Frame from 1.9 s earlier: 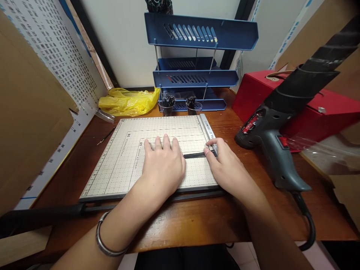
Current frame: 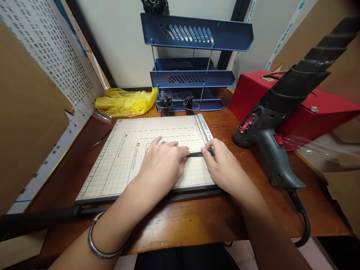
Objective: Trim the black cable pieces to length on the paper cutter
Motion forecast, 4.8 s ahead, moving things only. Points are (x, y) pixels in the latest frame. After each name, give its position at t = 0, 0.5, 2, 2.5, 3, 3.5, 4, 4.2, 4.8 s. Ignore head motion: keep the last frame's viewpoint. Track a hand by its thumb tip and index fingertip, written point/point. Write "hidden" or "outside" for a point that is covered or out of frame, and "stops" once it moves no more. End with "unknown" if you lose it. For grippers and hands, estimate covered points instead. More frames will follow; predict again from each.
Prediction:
left hand: (183, 155)/(189, 156) (183, 155)/(189, 157) (180, 151)/(179, 152) stops
right hand: (205, 148)/(205, 152) (197, 148)/(205, 152) stops

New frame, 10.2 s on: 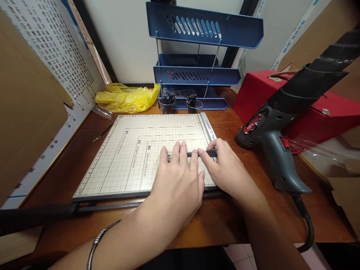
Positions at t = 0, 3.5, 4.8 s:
bundle of black cable pieces: (190, 154) (209, 154) (211, 154)
left hand: (202, 170)/(195, 150) (224, 202)/(206, 152) (226, 201)/(209, 154)
right hand: (200, 150)/(208, 153) (242, 151)/(237, 139) (217, 157)/(211, 151)

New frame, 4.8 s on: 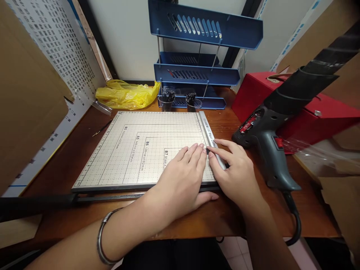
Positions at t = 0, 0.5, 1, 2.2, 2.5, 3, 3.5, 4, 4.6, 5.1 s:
right hand: (213, 154)/(207, 148) (215, 155)/(208, 149) (219, 152)/(213, 141) (216, 156)/(207, 148) (216, 156)/(209, 145) (216, 156)/(207, 146) (217, 154)/(210, 143) (220, 151)/(215, 139) (213, 154)/(208, 147) (214, 155)/(210, 145)

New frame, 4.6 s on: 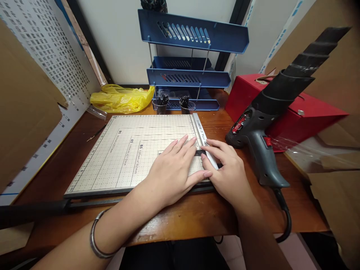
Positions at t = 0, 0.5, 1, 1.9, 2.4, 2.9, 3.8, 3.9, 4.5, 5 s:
right hand: (205, 155)/(200, 148) (206, 156)/(202, 146) (206, 156)/(203, 147) (206, 156)/(203, 147) (206, 156)/(203, 147) (205, 157)/(202, 149) (205, 156)/(201, 149) (205, 156)/(201, 149) (203, 150)/(206, 139) (199, 147)/(205, 135)

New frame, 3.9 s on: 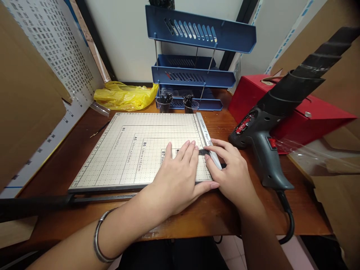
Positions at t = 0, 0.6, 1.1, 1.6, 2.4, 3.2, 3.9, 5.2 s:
bundle of black cable pieces: (201, 151) (200, 152) (199, 152) (189, 152) (190, 152) (190, 152) (188, 152) (185, 152)
left hand: (222, 185)/(199, 148) (220, 185)/(200, 148) (220, 190)/(200, 148) (182, 153)/(183, 152) (181, 152)/(180, 155) (195, 167)/(183, 145) (201, 180)/(183, 147) (193, 174)/(173, 151)
right hand: (209, 156)/(204, 148) (207, 149)/(209, 139) (202, 146)/(208, 135) stops

